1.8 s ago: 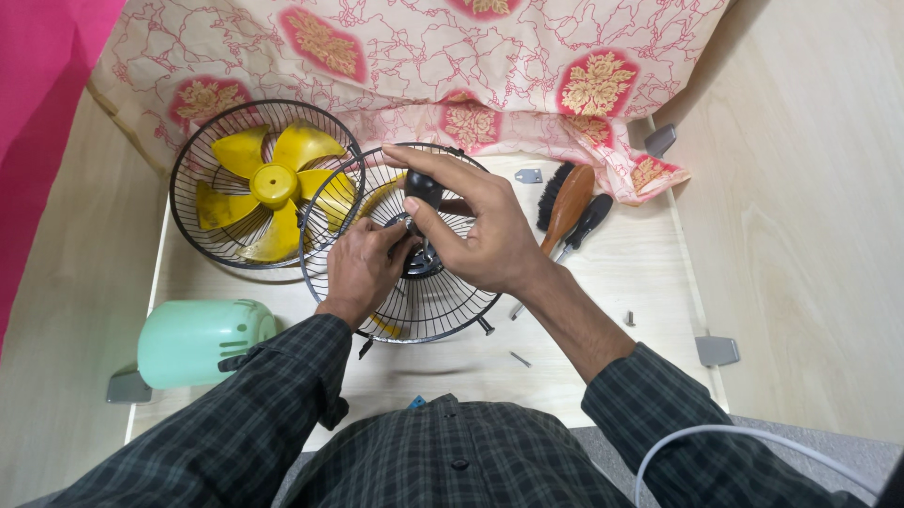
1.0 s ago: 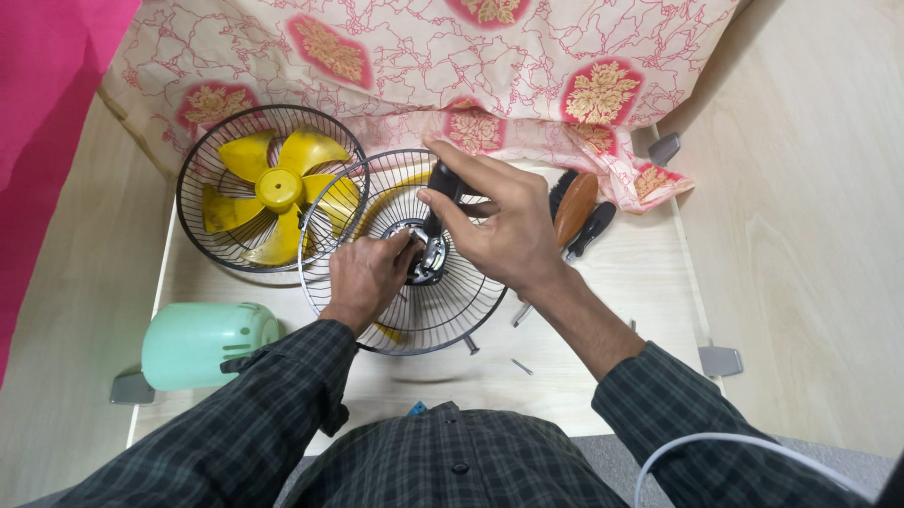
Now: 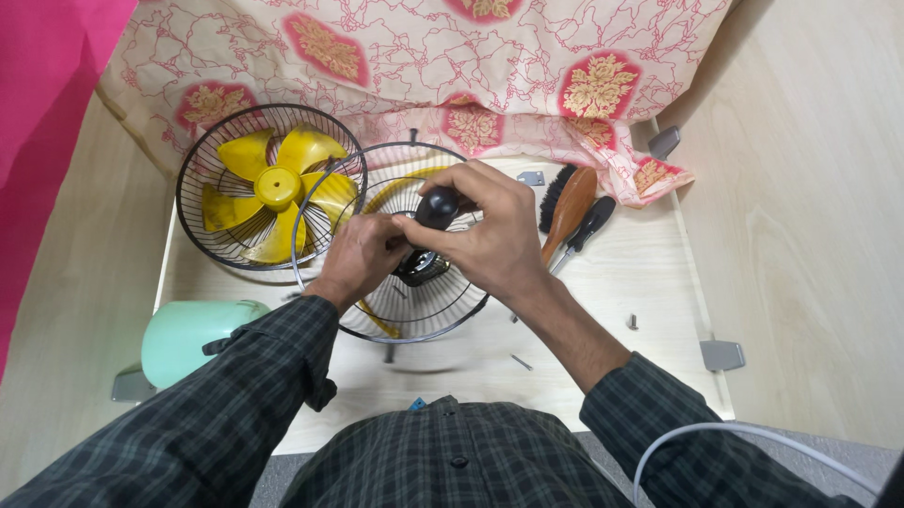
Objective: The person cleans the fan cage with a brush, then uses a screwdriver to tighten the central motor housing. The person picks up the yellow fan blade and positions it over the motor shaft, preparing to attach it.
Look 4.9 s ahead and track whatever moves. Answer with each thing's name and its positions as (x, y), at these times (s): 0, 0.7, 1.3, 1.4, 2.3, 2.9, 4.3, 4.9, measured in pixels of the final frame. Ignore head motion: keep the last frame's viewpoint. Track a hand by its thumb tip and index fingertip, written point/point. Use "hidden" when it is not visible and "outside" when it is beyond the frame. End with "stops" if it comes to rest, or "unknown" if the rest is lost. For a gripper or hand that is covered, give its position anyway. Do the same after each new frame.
large black-handled screwdriver: (434, 214) (437, 195) (437, 192) (435, 194) (430, 197) (418, 204) (416, 202) (408, 207)
left hand: (409, 242)/(402, 234) (353, 234)/(336, 231) (331, 264)/(324, 243) (332, 268)/(321, 252) (415, 255)/(411, 237) (417, 252)/(401, 247) (413, 245)/(400, 236) (409, 245)/(397, 231)
right hand: (403, 223)/(424, 185) (413, 205)/(422, 128) (413, 200)/(416, 148) (411, 204)/(414, 149) (408, 210)/(405, 156) (410, 227)/(390, 154) (404, 225)/(396, 152) (379, 214)/(380, 152)

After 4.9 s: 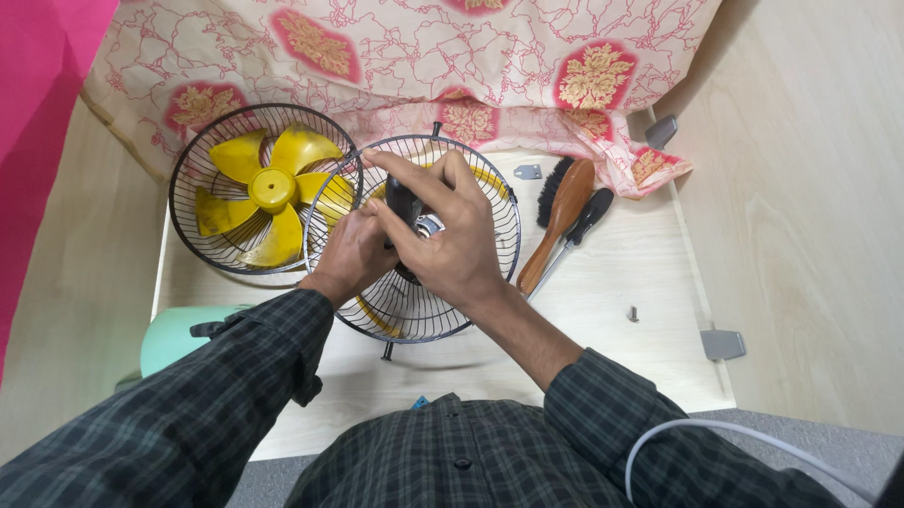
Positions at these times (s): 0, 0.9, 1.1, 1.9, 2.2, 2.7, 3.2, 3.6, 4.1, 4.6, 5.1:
large black-handled screwdriver: (401, 205) (389, 202) (416, 184) (399, 194) (452, 174) (580, 269) (563, 285) (583, 290) (573, 292) (563, 292) (563, 290)
left hand: (404, 243)/(392, 229) (400, 240)/(394, 236) (410, 244)/(403, 236) (403, 242)/(394, 237) (420, 241)/(410, 232) (406, 226)/(367, 186) (420, 247)/(409, 229) (410, 244)/(414, 224) (323, 214)/(297, 198) (282, 230)/(265, 221) (324, 242)/(269, 214)
right hand: (371, 212)/(371, 149) (368, 218)/(352, 151) (375, 192)/(381, 133) (377, 204)/(364, 142) (443, 146)/(465, 82) (522, 202)/(546, 205) (510, 248)/(516, 221) (532, 206)/(538, 235) (519, 245)/(525, 234) (512, 240)/(519, 233) (507, 232)/(517, 231)

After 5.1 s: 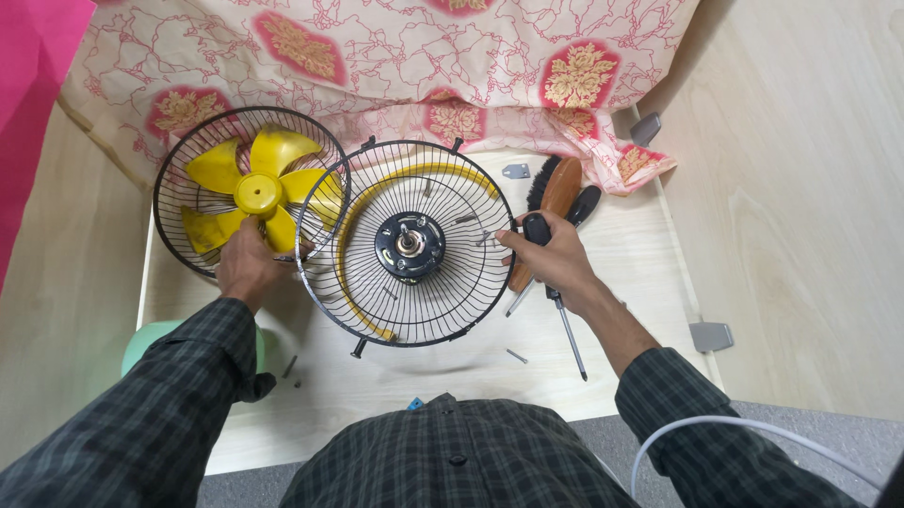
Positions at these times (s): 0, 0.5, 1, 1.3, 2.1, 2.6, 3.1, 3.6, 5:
large black-handled screwdriver: (555, 294) (553, 293) (558, 265) (528, 255) (546, 279) (591, 264) (579, 247) (597, 229) (597, 229)
yellow fan blade: (257, 195) (228, 181) (253, 141) (371, 148) (389, 219) (381, 212) (376, 211) (379, 210) (343, 187)
wooden brush: (557, 193) (557, 193) (557, 193) (557, 193) (557, 193) (557, 193) (557, 193) (562, 206) (453, 203)
left hand: (314, 249)/(257, 222) (277, 227)/(253, 223) (302, 187)/(272, 191) (387, 236)/(343, 186) (360, 228)/(387, 231) (351, 220)/(378, 227) (345, 219)/(375, 223) (361, 238)/(379, 235) (329, 213)/(352, 208)
right hand: (498, 235)/(509, 234) (496, 236)/(504, 232) (497, 198)/(520, 193) (474, 176)/(489, 179) (473, 226)/(482, 217) (583, 238)/(612, 209) (576, 233)/(617, 199) (519, 249)/(548, 257) (479, 246)/(503, 229)

